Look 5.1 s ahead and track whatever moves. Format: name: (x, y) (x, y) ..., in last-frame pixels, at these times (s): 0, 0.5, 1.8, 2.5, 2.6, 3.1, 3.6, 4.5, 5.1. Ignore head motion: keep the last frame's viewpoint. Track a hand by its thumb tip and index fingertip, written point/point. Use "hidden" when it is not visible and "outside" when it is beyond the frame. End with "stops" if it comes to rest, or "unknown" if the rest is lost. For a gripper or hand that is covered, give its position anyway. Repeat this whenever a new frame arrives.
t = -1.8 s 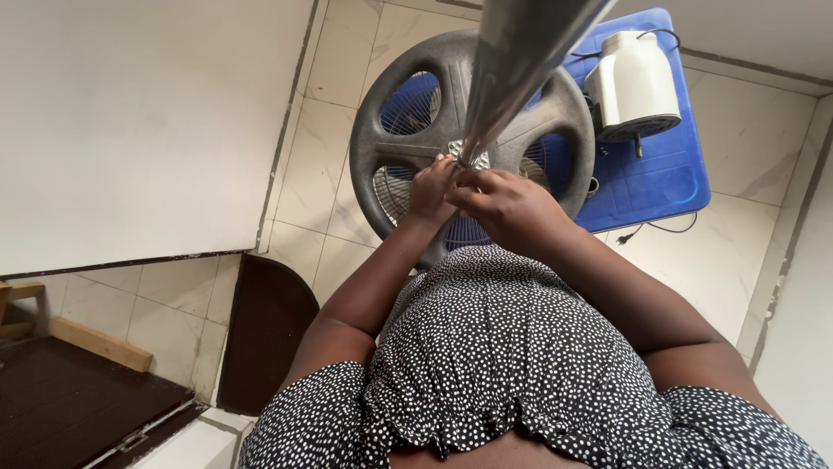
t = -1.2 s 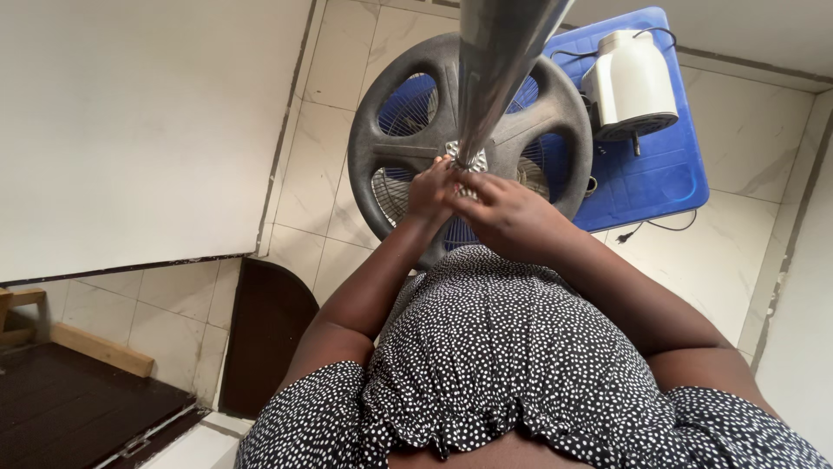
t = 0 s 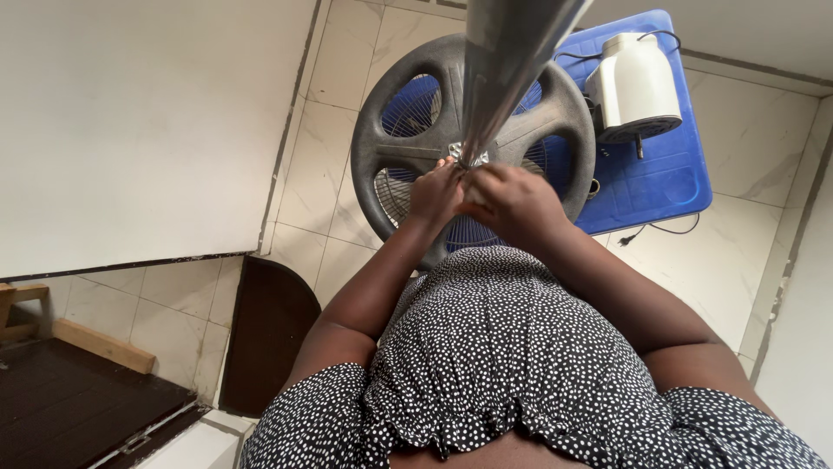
red and white handled screwdriver: (472, 194) (463, 187) (475, 179) (467, 205) (474, 191) (481, 193) (502, 194) (620, 208) (633, 232)
left hand: (465, 169)/(455, 173) (468, 171)/(459, 171) (467, 173)/(462, 167) (470, 174)/(460, 173) (469, 174)/(460, 167) (460, 177)/(469, 155) (468, 183)/(465, 171) (538, 207)/(537, 200) (591, 202)/(616, 177)
right hand: (457, 212)/(467, 176) (467, 213)/(454, 194) (467, 195)/(484, 167) (458, 215)/(470, 187) (462, 204)/(479, 179) (465, 200)/(497, 193) (494, 219)/(516, 193) (670, 197)/(665, 189) (626, 250)/(622, 242)

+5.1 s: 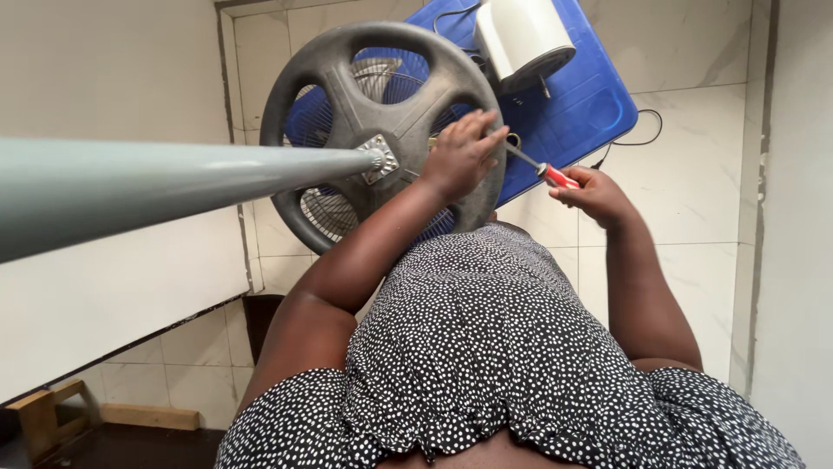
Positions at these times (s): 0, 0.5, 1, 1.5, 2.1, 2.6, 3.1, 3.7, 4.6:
red and white handled screwdriver: (549, 173) (587, 121) (573, 97) (571, 92) (564, 99) (559, 102) (515, 111) stops
tarnished brass collar ring: (446, 150) (446, 150) (446, 150) (446, 150) (446, 150) (446, 150) (446, 150) (446, 139) (467, 145)
left hand: (494, 161)/(506, 128) (518, 179)/(553, 140) (513, 193)/(544, 152) (509, 197)/(529, 151) (506, 186)/(511, 142) (446, 188)/(442, 165) (422, 182)/(418, 172) (454, 182)/(452, 176) (486, 195)/(452, 116)
right hand: (550, 193)/(549, 184) (566, 153)/(559, 150) (539, 131)/(554, 137) (538, 128)/(561, 125) (540, 132)/(568, 117) (548, 126)/(581, 107) (468, 154)/(461, 149) (454, 164)/(455, 152) (470, 180)/(476, 153)

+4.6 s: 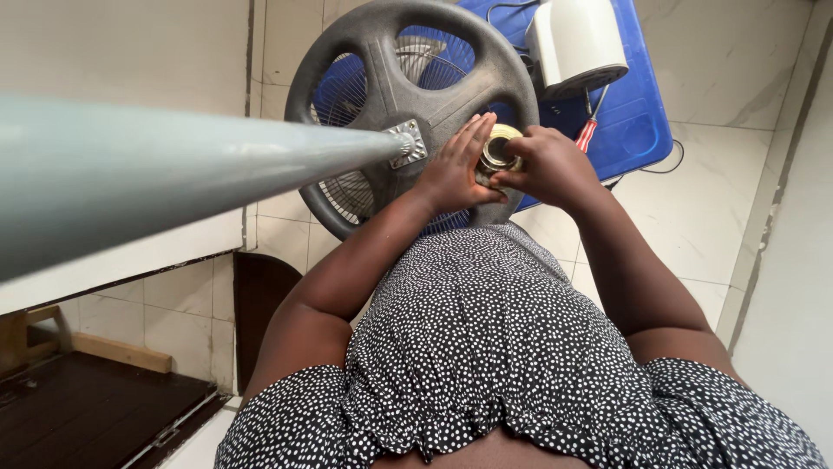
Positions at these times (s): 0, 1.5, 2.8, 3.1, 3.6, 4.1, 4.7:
tarnished brass collar ring: (501, 149) (520, 111) (304, 281) hidden hidden hidden hidden
left hand: (507, 202)/(492, 116) (498, 190)/(441, 91) (481, 299)/(337, 249) unknown
right hand: (496, 184)/(508, 158) (587, 112)/(536, 104) (434, 274)/(443, 141) unknown

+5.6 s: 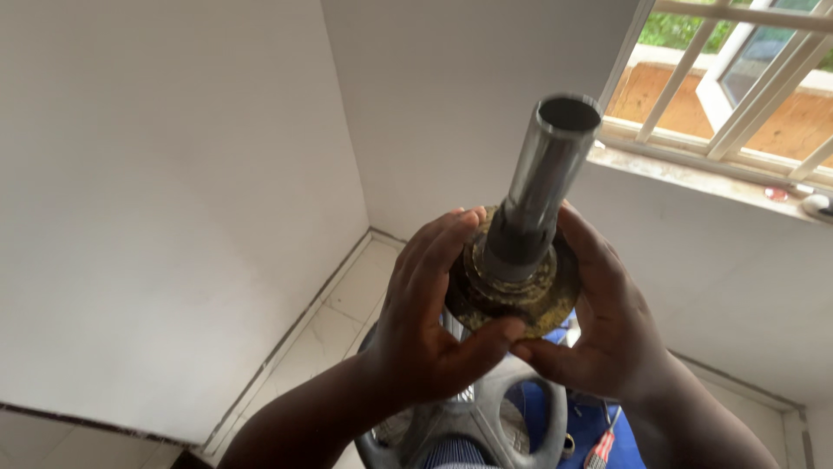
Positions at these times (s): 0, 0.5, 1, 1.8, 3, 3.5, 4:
tarnished brass collar ring: (512, 274) (478, 337) (462, 354) (454, 382) (452, 405) stops
left hand: (512, 326)/(464, 226) (478, 373)/(446, 293) (463, 387)/(436, 318) (456, 408)/(444, 358) (447, 426)/(446, 389) (454, 411)/(450, 385) (452, 408)/(448, 387)
right hand: (513, 347)/(564, 209) (473, 393)/(501, 280) (457, 399)/(470, 322) (460, 404)/(455, 364) (457, 425)/(451, 400) (448, 422)/(457, 392) (450, 420)/(452, 394)

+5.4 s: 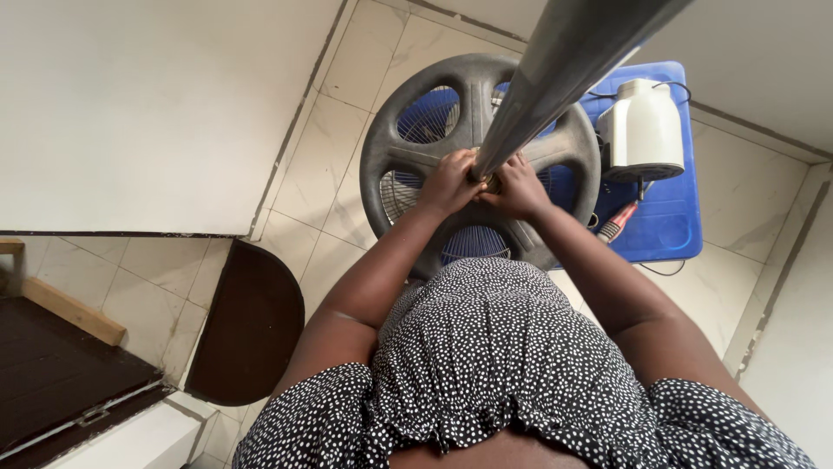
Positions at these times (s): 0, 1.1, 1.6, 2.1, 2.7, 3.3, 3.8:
right hand: (478, 198)/(481, 164) (475, 184)/(490, 147) (478, 187)/(487, 148) (483, 184)/(482, 153) (482, 187)/(479, 155) (480, 191)/(483, 149) (477, 186)/(491, 148)

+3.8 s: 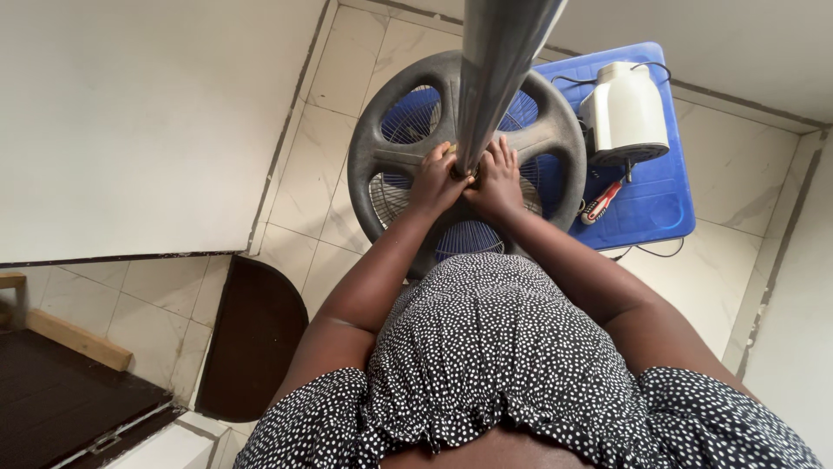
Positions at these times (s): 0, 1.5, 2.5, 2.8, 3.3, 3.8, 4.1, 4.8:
tarnished brass collar ring: (467, 168) (471, 172) (469, 173) (470, 173) (469, 172) (472, 176) (470, 187) (464, 212)
grey fan stand with round base and pole: (466, 168) (466, 168) (466, 168) (466, 168) (466, 168) (466, 168) (466, 170) (465, 186)
left hand: (471, 180)/(462, 158) (474, 182)/(465, 163) (473, 182)/(464, 158) (472, 182)/(464, 163) (471, 182)/(464, 157) (478, 186)/(435, 112) (487, 160)/(496, 130) (477, 179)/(470, 166)
right hand: (466, 185)/(477, 147) (466, 190)/(468, 148) (465, 185)/(474, 146) (466, 190)/(469, 148) (465, 187)/(477, 150) (465, 190)/(481, 102) (445, 172)/(457, 133) (443, 174)/(453, 166)

